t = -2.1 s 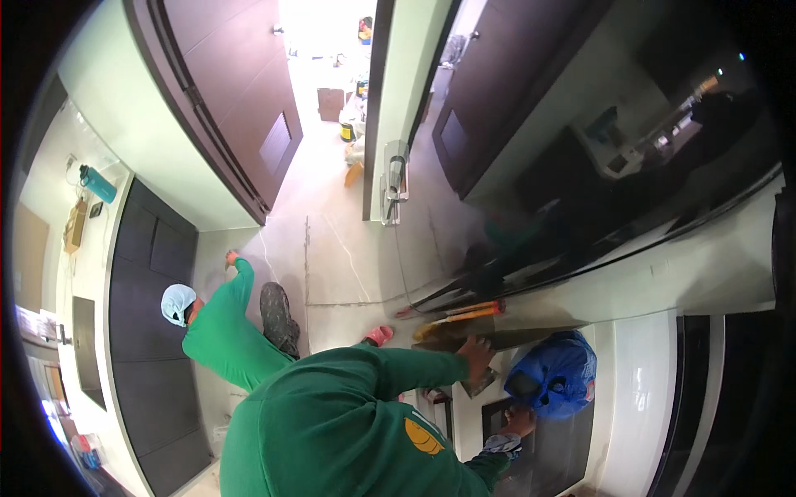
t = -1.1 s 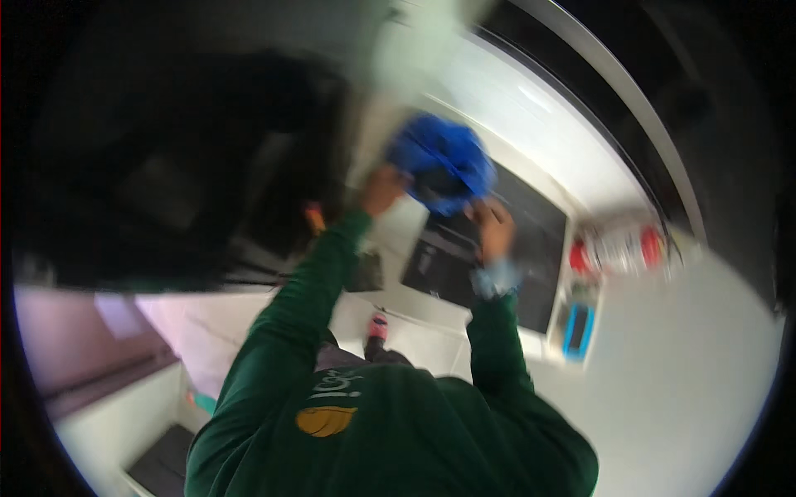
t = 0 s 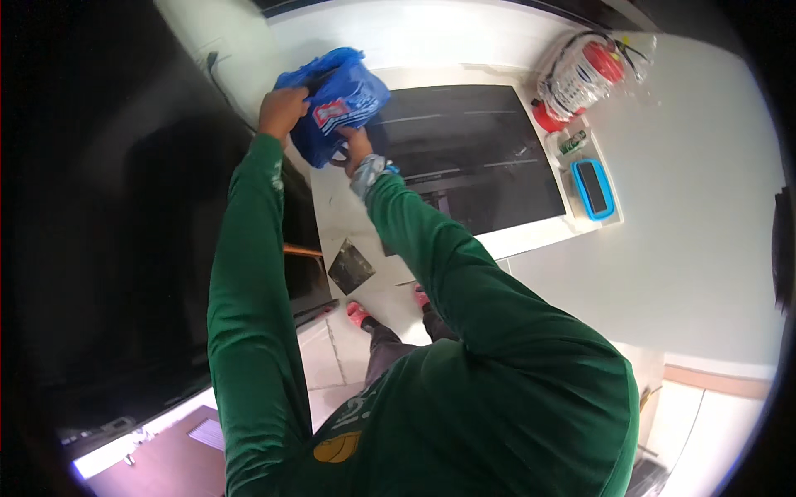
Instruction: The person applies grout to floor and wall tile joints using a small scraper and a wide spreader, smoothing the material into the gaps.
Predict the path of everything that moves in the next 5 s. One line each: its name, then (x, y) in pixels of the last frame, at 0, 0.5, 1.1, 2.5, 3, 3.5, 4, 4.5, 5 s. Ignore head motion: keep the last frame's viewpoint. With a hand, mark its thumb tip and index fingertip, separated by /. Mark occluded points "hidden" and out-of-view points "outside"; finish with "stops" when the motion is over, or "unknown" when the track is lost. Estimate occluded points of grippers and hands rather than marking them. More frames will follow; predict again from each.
blue plastic bag: (333, 104) (308, 116) (315, 109) (329, 121) (344, 135) (333, 150) (327, 165) stops
wide putty knife with wooden handle: hidden hidden hidden hidden hidden (313, 253) (300, 317) (339, 359) (422, 401)
small dark flat scraper: (350, 267) (350, 267) (350, 267) (350, 267) (350, 267) (350, 267) (350, 267) (339, 278) (335, 245)
left hand: (311, 91)/(311, 102) (282, 138)/(274, 146) (302, 131)/(300, 121) (349, 162)/(348, 146) (324, 191)/(332, 177) (278, 293)/(273, 278) (320, 377)/(307, 353) (371, 392)/(357, 372) (441, 392)/(437, 386)
right hand: (338, 127)/(343, 124) (337, 130)/(350, 124) (341, 128)/(351, 118) (357, 138)/(360, 136) (354, 152)/(353, 153) (354, 171)/(353, 170) (372, 221)/(370, 218) (356, 267)/(323, 273) (326, 245)/(316, 242)

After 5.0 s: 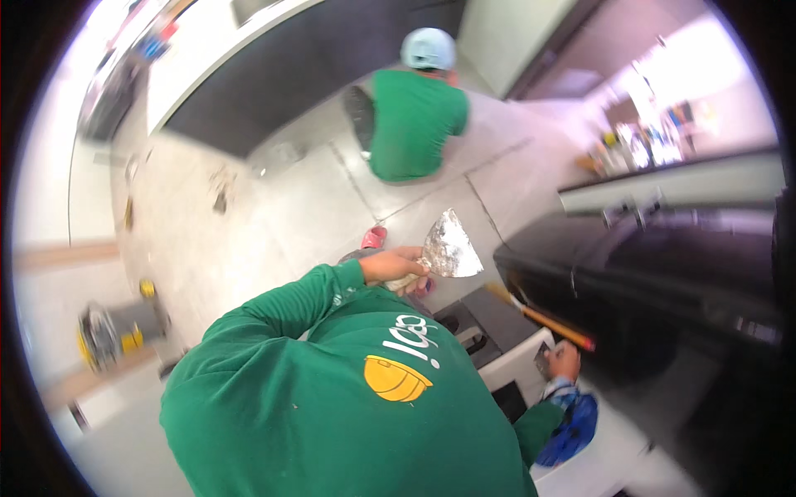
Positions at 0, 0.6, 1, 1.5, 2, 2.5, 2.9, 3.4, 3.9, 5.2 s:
wide putty knife with wooden handle: (445, 251) (392, 207) (389, 221) (427, 194) (504, 225) (426, 142) (326, 16) outside outside (261, 281)
small dark flat scraper: (545, 360) (447, 205) (439, 202) (485, 187) (536, 243) (450, 154) (320, 14) outside outside (193, 194)
left hand: (430, 269)/(432, 271) (392, 234)/(399, 238) (400, 246)/(406, 244) (436, 220)/(436, 219) (498, 243)/(493, 242) (431, 166)/(430, 166) (329, 32)/(334, 29) outside (276, 11)/outside (267, 286)/(271, 284)
right hand: (547, 351)/(555, 351) (461, 204)/(466, 195) (448, 195)/(444, 184) (475, 192)/(471, 183) (523, 253)/(525, 241) (451, 169)/(451, 154) (335, 40)/(333, 23) outside outside (215, 184)/(206, 191)

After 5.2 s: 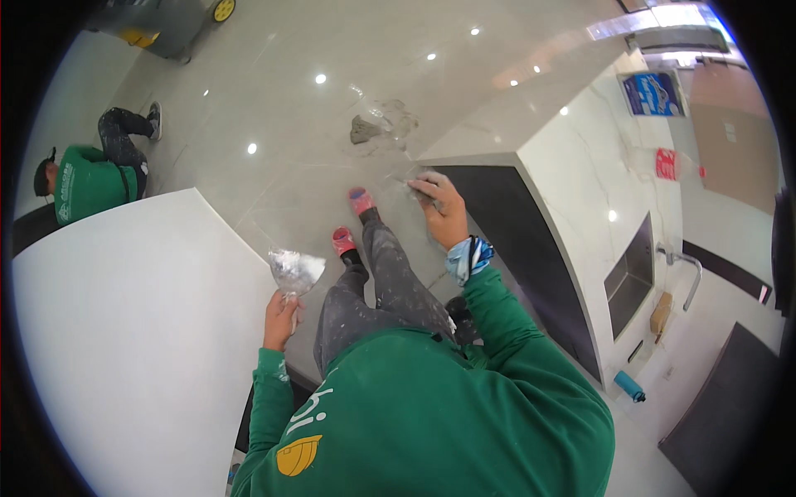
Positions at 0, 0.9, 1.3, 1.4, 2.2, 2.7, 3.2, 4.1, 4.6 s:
wide putty knife with wooden handle: (295, 273) (332, 157) (326, 237) (321, 256) (327, 214) (336, 196) (372, 133) outside outside
small dark flat scraper: (413, 189) (376, 169) (405, 156) (403, 154) (385, 140) (393, 162) (391, 119) outside outside
left hand: (295, 295)/(297, 291) (353, 175)/(344, 171) (329, 248)/(328, 246) (325, 266)/(323, 265) (331, 227)/(329, 227) (334, 206)/(336, 210) (353, 138)/(363, 144) (280, 16)/outside outside
right hand: (424, 200)/(413, 184) (378, 167)/(377, 165) (407, 156)/(410, 158) (406, 154)/(409, 155) (389, 147)/(383, 142) (401, 159)/(395, 156) (412, 136)/(399, 119) outside outside

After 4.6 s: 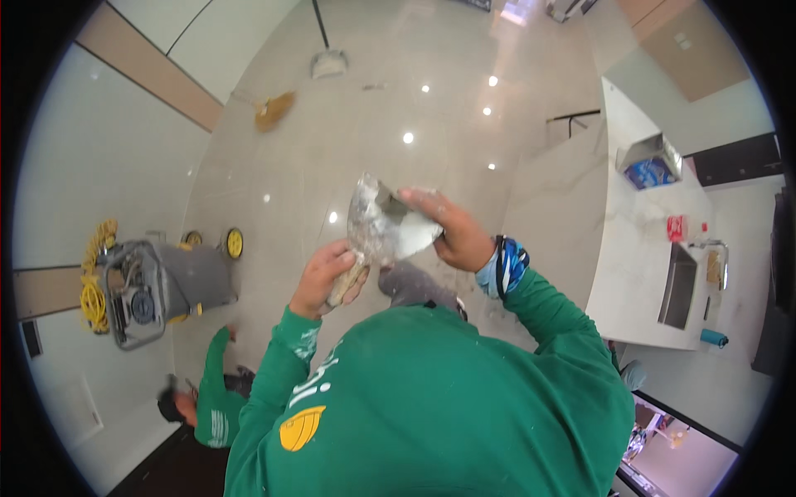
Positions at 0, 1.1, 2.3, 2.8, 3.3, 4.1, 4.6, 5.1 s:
wide putty knife with wooden handle: (383, 227) (396, 29) (478, 72) (464, 86) (469, 126) (655, 100) (669, 121) (668, 117)
small dark flat scraper: (400, 199) (380, 58) (457, 95) (433, 115) (427, 147) (643, 102) (660, 122) (657, 122)
left hand: (350, 256)/(368, 253) (379, 52)/(388, 52) unknown
right hand: (428, 234)/(401, 196) (387, 61)/(377, 59) (450, 99)/(457, 97) (406, 125)/(416, 123) (396, 160)/(407, 155) (644, 104)/(642, 106) (661, 123)/(658, 124) (658, 123)/(656, 123)

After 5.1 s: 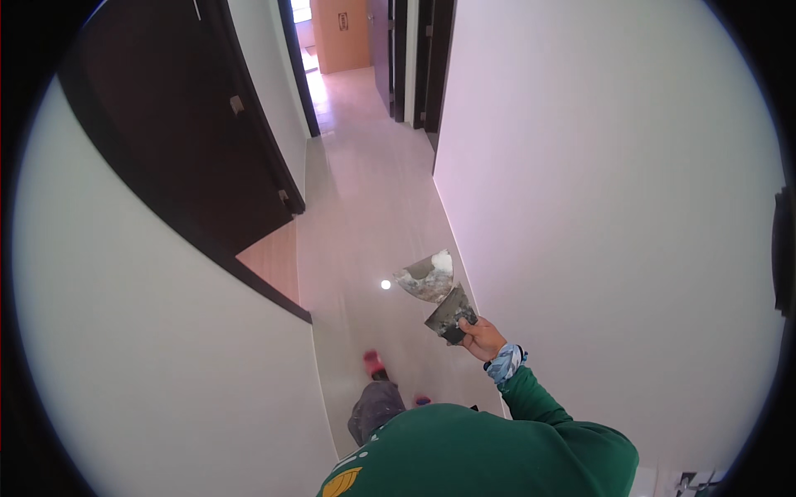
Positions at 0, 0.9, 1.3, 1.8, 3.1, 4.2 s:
wide putty knife with wooden handle: (427, 280) (437, 287) (441, 307) (441, 308) (431, 297) (427, 297)
small dark flat scraper: (451, 316) (458, 321) (459, 344) (453, 349) (441, 329) (434, 324)
left hand: (344, 436)/(340, 441) (344, 435)/(340, 437) (343, 440)/(339, 441) (332, 426)/(328, 427) (341, 396)/(336, 393) (420, 331)/(427, 325)
right hand: (461, 319)/(449, 314) (465, 326)/(456, 319) (467, 348)/(454, 340) (462, 354)/(449, 346) (449, 334)/(441, 329) (442, 345)/(434, 341)

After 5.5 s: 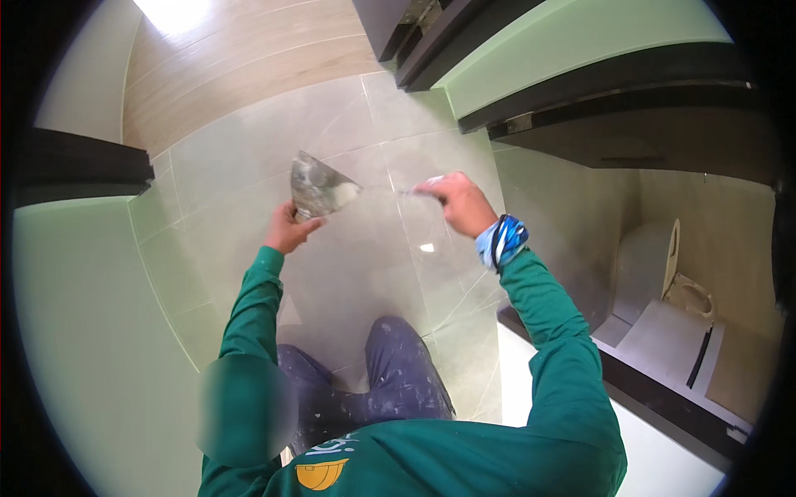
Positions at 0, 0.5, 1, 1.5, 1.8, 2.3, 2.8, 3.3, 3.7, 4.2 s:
wide putty knife with wooden handle: (318, 190) (299, 187) (299, 201) (303, 206) (303, 207) (302, 212) (307, 212) (304, 220) stops
small dark flat scraper: (418, 190) (470, 138) (464, 153) (462, 154) (456, 159) (440, 175) (413, 184) (462, 166) (393, 177) (463, 170)
left hand: (319, 216)/(314, 210) (299, 211)/(298, 210) (298, 223)/(298, 222) (301, 229)/(301, 227) (300, 232)/(300, 230) (300, 235)/(301, 233) (303, 237)/(304, 235) (302, 242)/(302, 240) stops
right hand: (442, 198)/(420, 187) (475, 148)/(469, 137) (472, 162)/(469, 153) (475, 167)/(465, 154) (471, 169)/(459, 159) (455, 180)/(442, 171) (428, 193)/(415, 179) (464, 174)/(464, 168) (394, 188)/(397, 185) (462, 183)/(464, 180)

